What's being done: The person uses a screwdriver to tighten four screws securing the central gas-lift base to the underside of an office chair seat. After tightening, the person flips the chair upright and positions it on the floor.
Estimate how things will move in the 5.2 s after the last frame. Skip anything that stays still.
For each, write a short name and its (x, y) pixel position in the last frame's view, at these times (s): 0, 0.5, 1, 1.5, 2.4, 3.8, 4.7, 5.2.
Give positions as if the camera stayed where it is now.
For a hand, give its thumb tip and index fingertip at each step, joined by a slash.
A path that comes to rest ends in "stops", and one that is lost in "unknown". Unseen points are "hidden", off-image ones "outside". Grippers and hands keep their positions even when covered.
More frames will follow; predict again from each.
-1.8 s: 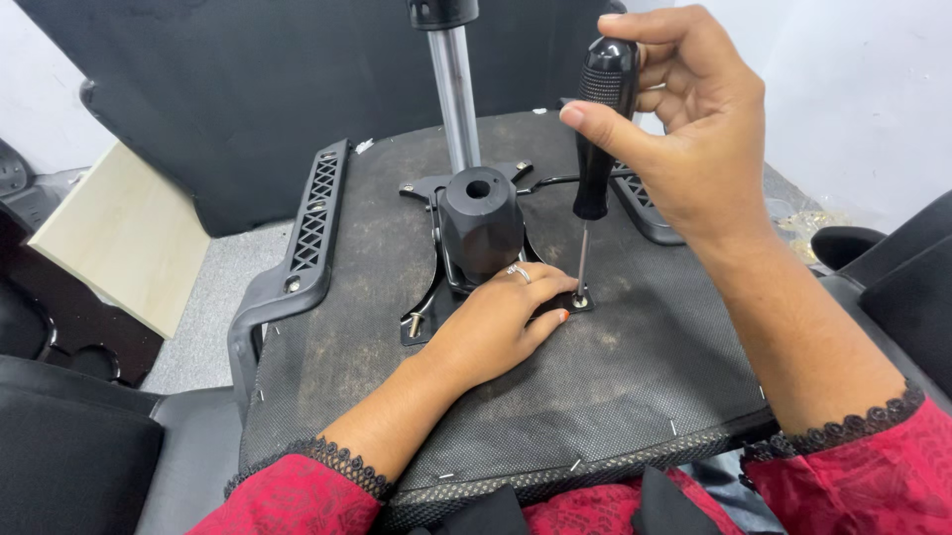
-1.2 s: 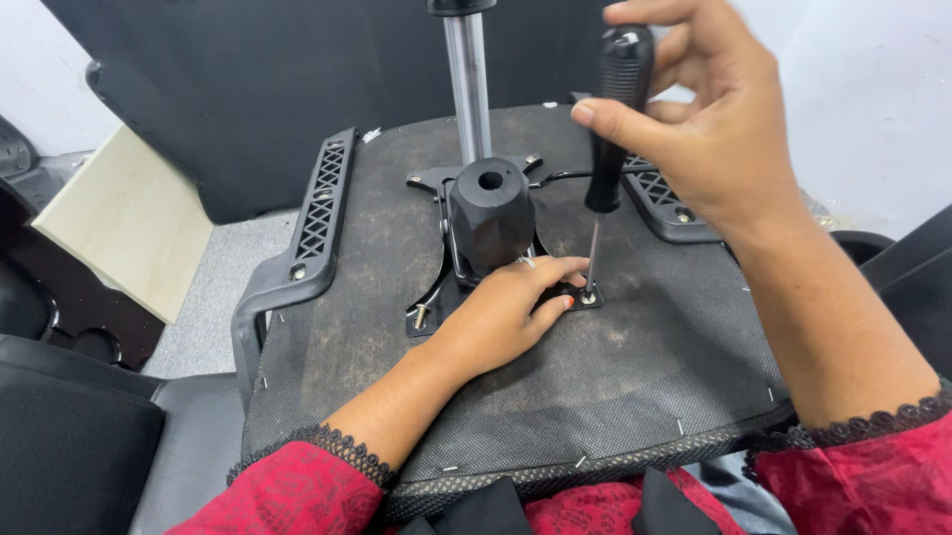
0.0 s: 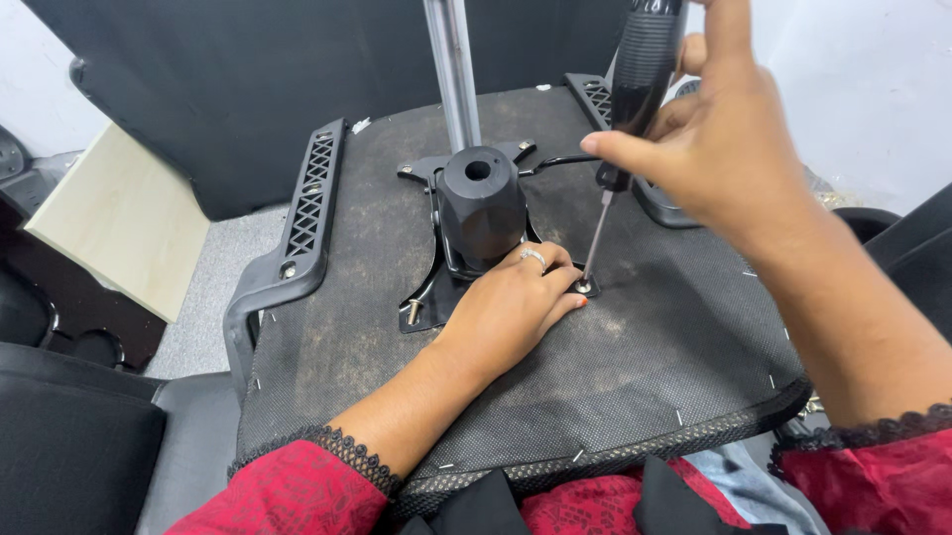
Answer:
black-handled screwdriver: (623, 134) (610, 145) (659, 142) (707, 137) (702, 167) stops
left hand: (583, 307)/(578, 278) (586, 308)/(580, 287) (587, 298)/(582, 284) (591, 301)/(583, 288) (589, 299)/(555, 298) (566, 291)/(564, 288) (567, 302)/(586, 268) (568, 292)/(587, 270)
right hand: (607, 146)/outside (589, 164)/outside (635, 120)/outside (692, 138)/(817, 54) (678, 161)/(809, 102) (687, 163)/(817, 111) (688, 164)/(817, 114) (685, 161)/(810, 113)

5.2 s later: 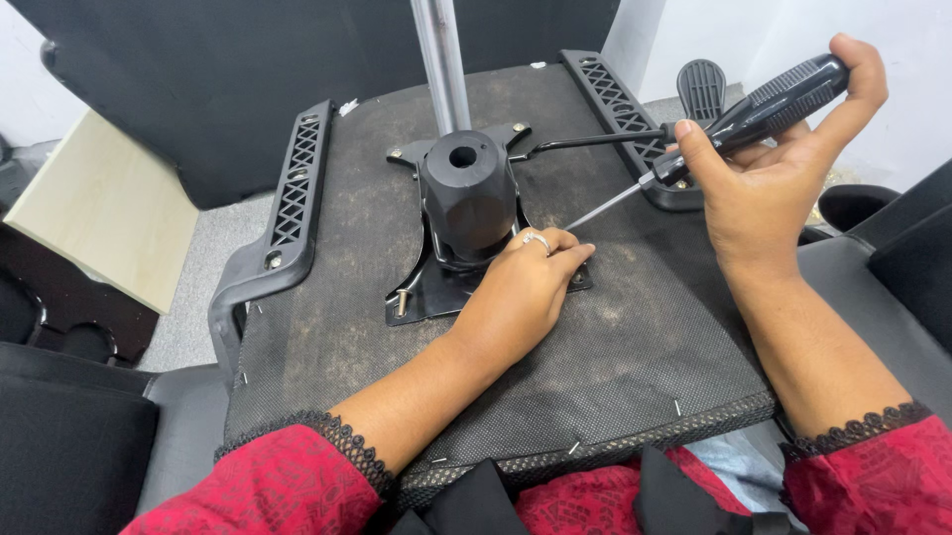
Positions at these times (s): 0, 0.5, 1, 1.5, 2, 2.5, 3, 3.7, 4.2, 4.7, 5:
black-handled screwdriver: (705, 144) (703, 143) (704, 145) (701, 146) (705, 147) (703, 145) (703, 144) (703, 98) (637, 118) (588, 128) (597, 129)
left hand: (569, 272)/(588, 249) (576, 261)/(588, 245) (574, 262)/(583, 242) (587, 266)/(586, 253) (589, 271)/(583, 263) (584, 269)/(586, 260) (587, 275)/(580, 270) (567, 259)/(572, 235) (573, 256)/(581, 244) (565, 251)/(577, 245) (571, 251)/(581, 234)
right hand: (690, 133)/(824, 76) (695, 149)/(810, 84) (691, 141)/(824, 81) (693, 146)/(818, 80) (693, 134)/(826, 81) (692, 138)/(821, 77) (687, 134)/(825, 76) (724, 90)/outside (612, 120)/outside (574, 144)/outside (575, 146)/outside

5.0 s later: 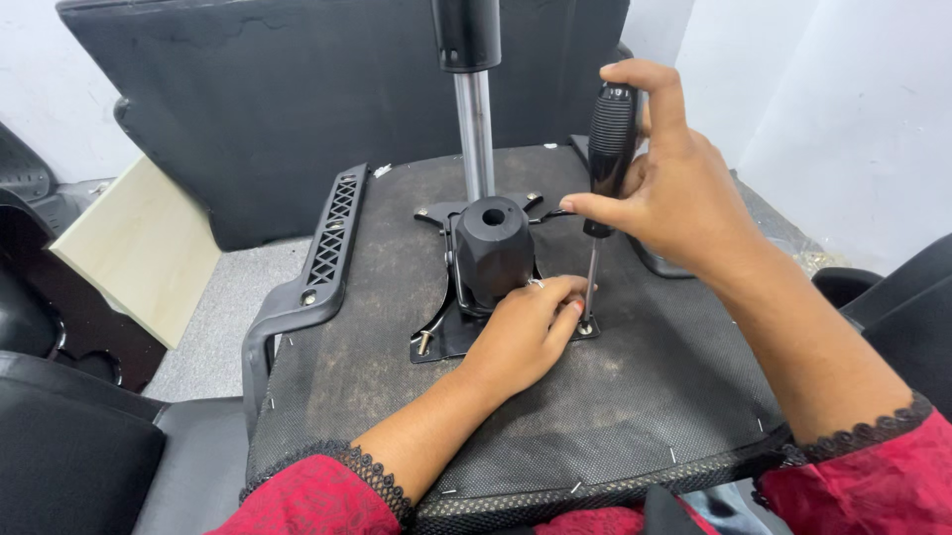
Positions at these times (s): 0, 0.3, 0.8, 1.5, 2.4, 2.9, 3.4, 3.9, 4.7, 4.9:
black-handled screwdriver: (602, 199) (592, 200) (633, 193) (612, 185) (592, 184) (605, 183) (622, 190) (610, 183) (612, 187) (612, 193)
left hand: (578, 306)/(587, 291) (571, 300)/(583, 283) (575, 302)/(585, 284) (563, 299)/(584, 285) (562, 297)/(582, 273) (582, 308)/(585, 282) (578, 314)/(585, 293) (580, 313)/(591, 288) (596, 309)/(596, 294) (598, 306)/(592, 300)
right hand: (583, 213)/(629, 85) (595, 212)/(596, 70) (605, 211)/(657, 68) (591, 169)/(645, 52) (587, 191)/(634, 42) (592, 209)/(655, 58) (593, 206)/(667, 55) (584, 212)/(655, 40) (575, 160)/(663, 74) (573, 182)/(644, 60)

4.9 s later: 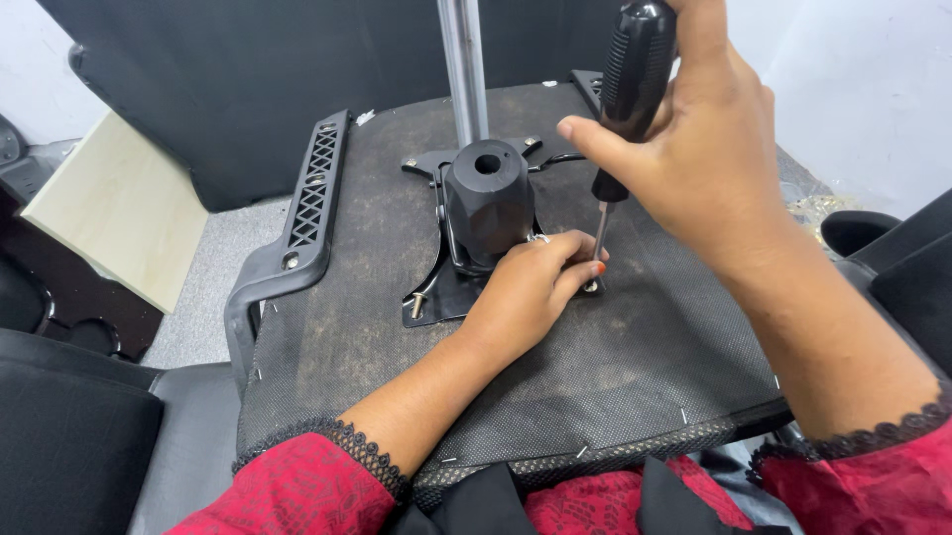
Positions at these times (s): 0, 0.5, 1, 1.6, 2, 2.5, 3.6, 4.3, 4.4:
left hand: (601, 265)/(594, 258) (588, 266)/(597, 255) (566, 263)/(593, 237) (577, 260)/(593, 243) (582, 257)/(594, 241) (576, 263)/(592, 242) stops
right hand: (576, 128)/outside (595, 124)/outside (600, 117)/outside (615, 129)/outside (613, 115)/outside (607, 117)/outside (594, 149)/outside (595, 156)/outside (598, 161)/outside

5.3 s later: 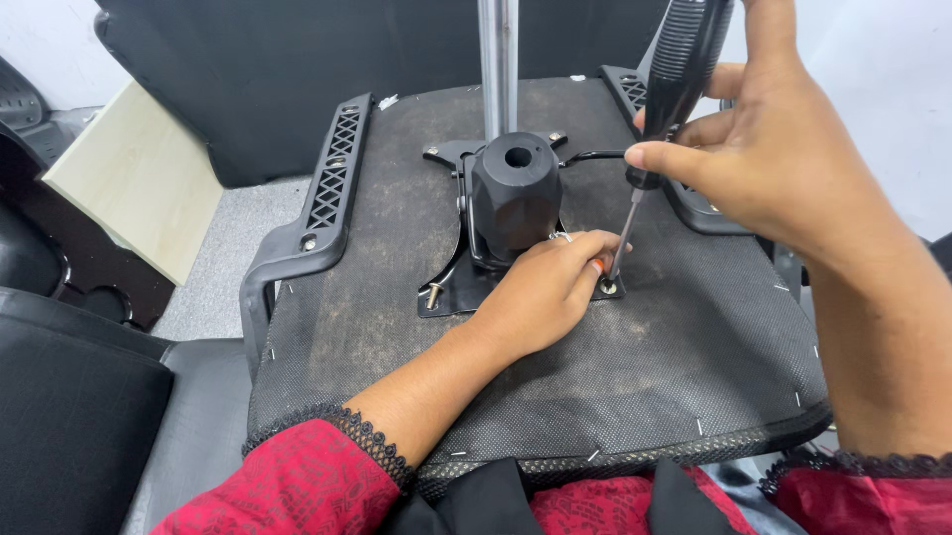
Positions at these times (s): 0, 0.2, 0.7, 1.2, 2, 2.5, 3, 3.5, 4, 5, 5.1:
black-handled screwdriver: (659, 128) (686, 128) (674, 128) (655, 122) (682, 119) (708, 108) (652, 148) (582, 221) stops
left hand: (599, 262)/(619, 249) (601, 265)/(623, 250) (604, 267)/(623, 250) (582, 273)/(619, 242) (606, 281)/(626, 240) (611, 289)/(624, 240) (550, 298)/(556, 271) (420, 292)/(428, 267) (443, 300)/(458, 270) (442, 301)/(447, 280) (448, 307)/(442, 284)
right hand: (651, 153)/outside (660, 147)/outside (637, 148)/outside (643, 154)/outside (668, 106)/outside (714, 71)/outside (647, 150)/(803, 28) (562, 242)/(676, 160) stops

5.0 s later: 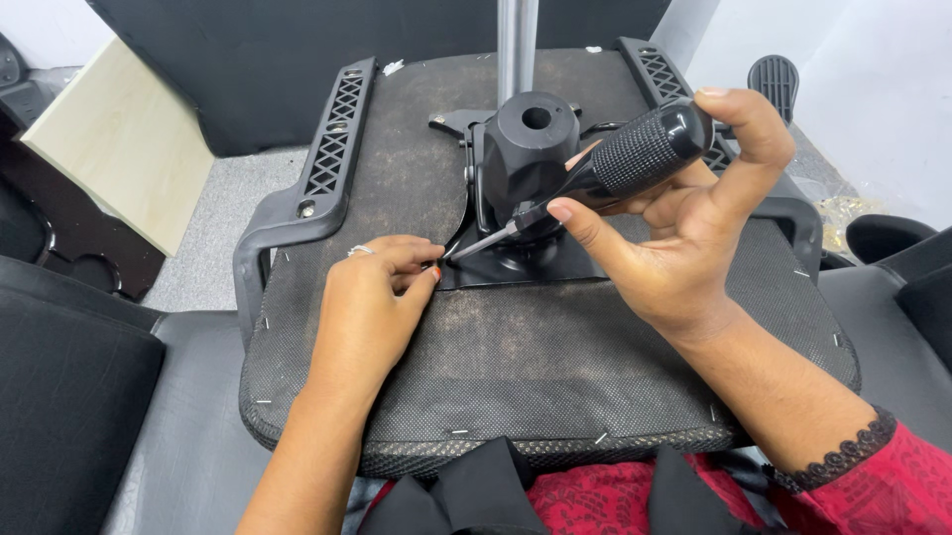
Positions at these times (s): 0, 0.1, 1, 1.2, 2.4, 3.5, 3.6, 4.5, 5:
black-handled screwdriver: (580, 186) (581, 184) (578, 188) (576, 187) (580, 187) (580, 187) (579, 185) (581, 179) (488, 131)
brass-coloured screw: (433, 267) (435, 266) (440, 280) (439, 279) (440, 280) (443, 284) (443, 283) stops
right hand: (564, 202)/(683, 115) (565, 202)/(683, 111) (563, 203)/(674, 117) (565, 202)/(675, 116) (565, 201)/(676, 114) (565, 202)/(675, 115) (565, 202)/(677, 111) (564, 191)/(680, 95) (481, 144)/outside

